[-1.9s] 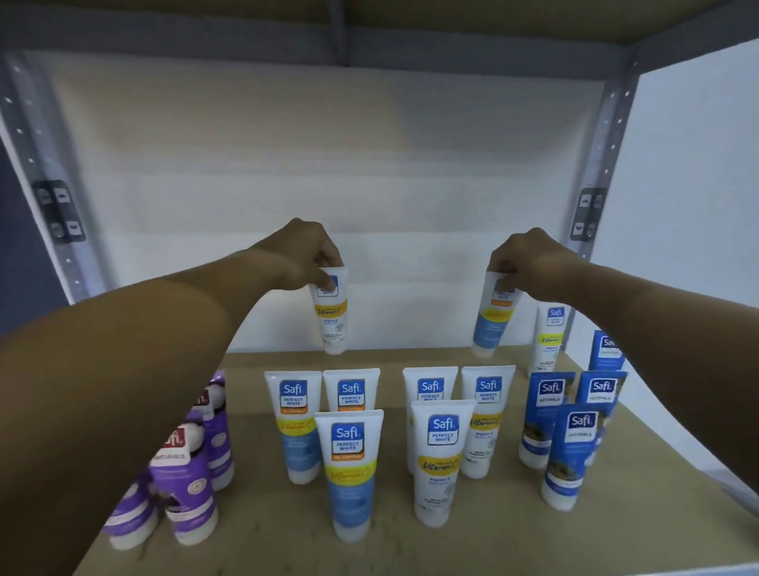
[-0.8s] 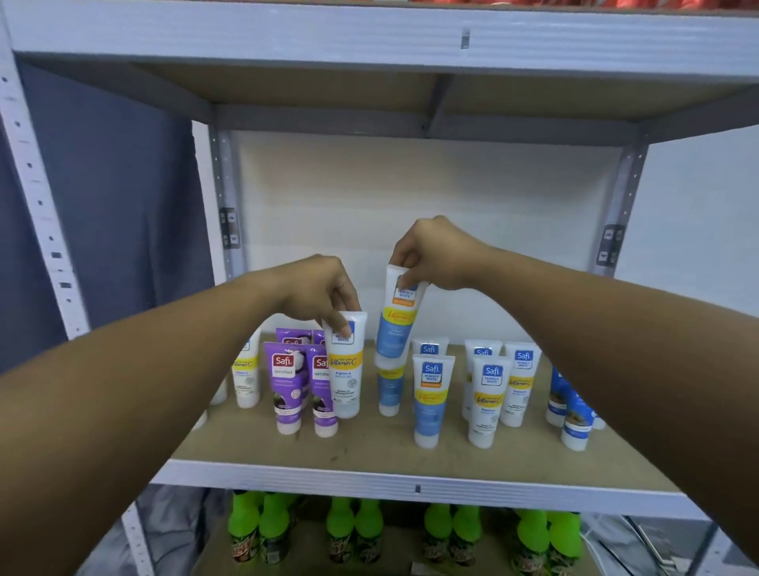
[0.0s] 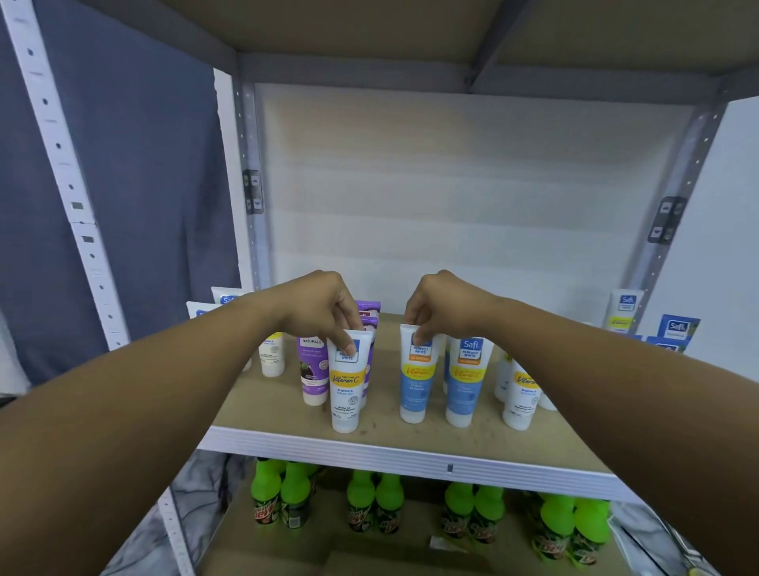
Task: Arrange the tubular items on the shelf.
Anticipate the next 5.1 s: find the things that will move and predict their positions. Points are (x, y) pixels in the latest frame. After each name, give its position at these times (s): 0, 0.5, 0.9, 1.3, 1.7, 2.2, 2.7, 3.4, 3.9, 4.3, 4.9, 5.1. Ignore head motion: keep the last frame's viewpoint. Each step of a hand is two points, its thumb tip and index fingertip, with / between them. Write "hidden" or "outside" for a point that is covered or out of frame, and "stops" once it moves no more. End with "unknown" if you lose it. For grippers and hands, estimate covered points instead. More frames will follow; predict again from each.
white Safi tube with orange-yellow band: (346, 380) (347, 380) (347, 381) (347, 381) (348, 381) (349, 382) (388, 393) (541, 414) (583, 397) (582, 391) (571, 384) (572, 385)
white and light blue Safi tube: (417, 372) (422, 371) (422, 372) (422, 371) (422, 371) (422, 371) (434, 388) stops
left hand: (352, 353)/(358, 337) (355, 351)/(362, 336) (353, 353)/(361, 338) (355, 352)/(362, 338) (355, 352)/(362, 337) (356, 351)/(363, 338) (399, 364)/(404, 348) (568, 386)/(570, 371) (611, 370)/(611, 356) (616, 365)/(614, 349) (595, 351)/(595, 338) (595, 351)/(594, 338)
right hand: (416, 341)/(409, 325) (421, 341)/(413, 326) (429, 346)/(422, 328) (431, 344)/(426, 327) (429, 342)/(426, 325) (431, 344)/(426, 324) (486, 435)/(483, 417) (587, 483)/(577, 438) (625, 485)/(609, 446) stops

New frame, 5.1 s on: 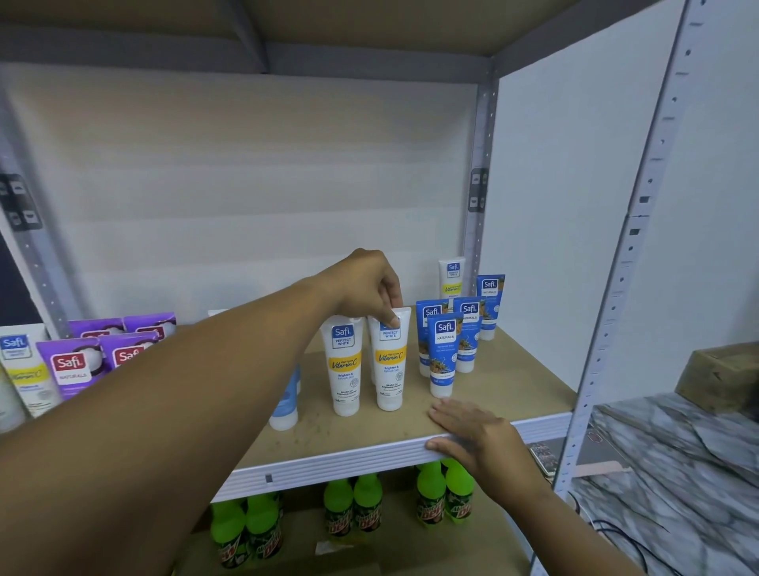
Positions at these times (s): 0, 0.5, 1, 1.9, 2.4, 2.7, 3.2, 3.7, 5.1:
white Safi tube with lemon-yellow band: (451, 287) (451, 287) (451, 287) (451, 287) (451, 287) (451, 287) (451, 287) (453, 288) (420, 356)
dark blue Safi Naturals tube: (489, 306) (489, 306) (489, 306) (489, 306) (489, 306) (489, 306) (489, 306) (485, 297) (494, 363)
left hand: (396, 322)/(396, 310) (394, 323)/(396, 310) (396, 328)/(400, 312) (391, 330)/(396, 313) (401, 317)/(403, 304) (431, 262)/(429, 254) (451, 257)/(447, 241) (455, 268)/(454, 261) (417, 318)/(421, 308)
right hand: (429, 444)/(427, 408) (430, 444)/(427, 408) (428, 444)/(427, 406) (427, 445)/(427, 406) (434, 433)/(433, 413) (487, 303)/(482, 301) (491, 277)/(487, 259) (483, 279)/(484, 274) (495, 338)/(490, 329)

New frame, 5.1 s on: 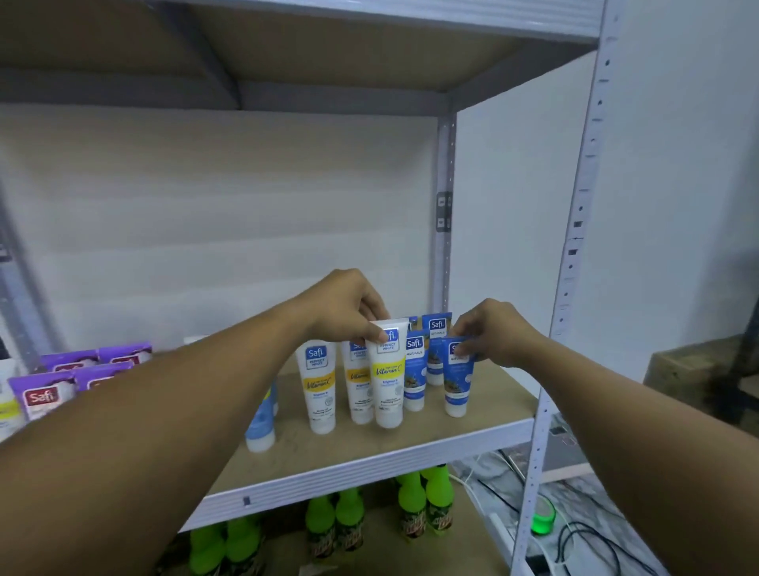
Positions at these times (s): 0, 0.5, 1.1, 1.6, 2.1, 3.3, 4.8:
white Safi tube with lemon-yellow band: (388, 373) (380, 385) (380, 386) (381, 386) (380, 386) (113, 458) outside
dark blue Safi Naturals tube: (458, 375) (449, 367) (447, 365) (447, 364) (446, 364) (428, 374) hidden
left hand: (384, 337)/(388, 327) (377, 355)/(380, 341) (378, 356)/(380, 338) (376, 356)/(379, 338) (377, 356)/(379, 339) (96, 417)/(111, 396) outside
right hand: (459, 352)/(454, 343) (449, 339)/(445, 331) (446, 336)/(442, 328) (445, 335)/(441, 325) (447, 335)/(441, 325) (263, 491)/(260, 473) outside

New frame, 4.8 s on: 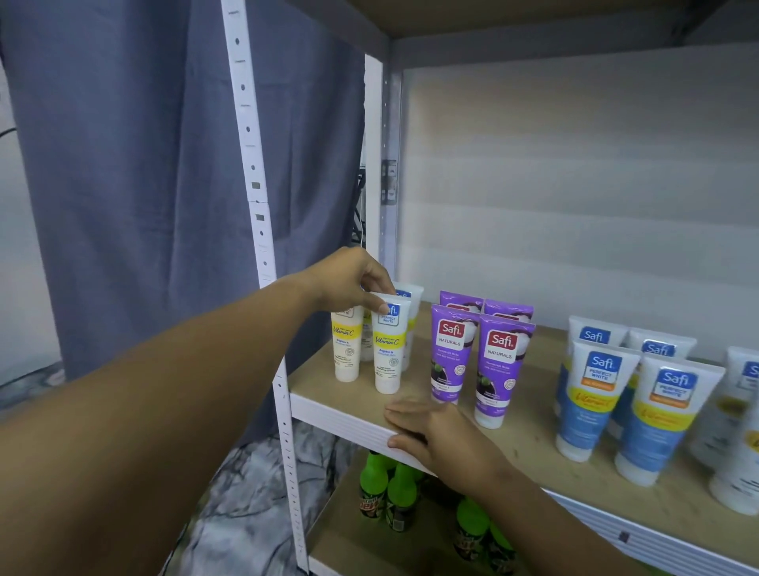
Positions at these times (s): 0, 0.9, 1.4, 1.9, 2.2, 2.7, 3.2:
left hand: (387, 311)/(394, 299) (372, 314)/(384, 293) (350, 314)/(357, 299) (357, 313)/(365, 298) (356, 313)/(365, 300) (355, 312)/(364, 299) (352, 309)/(365, 283)

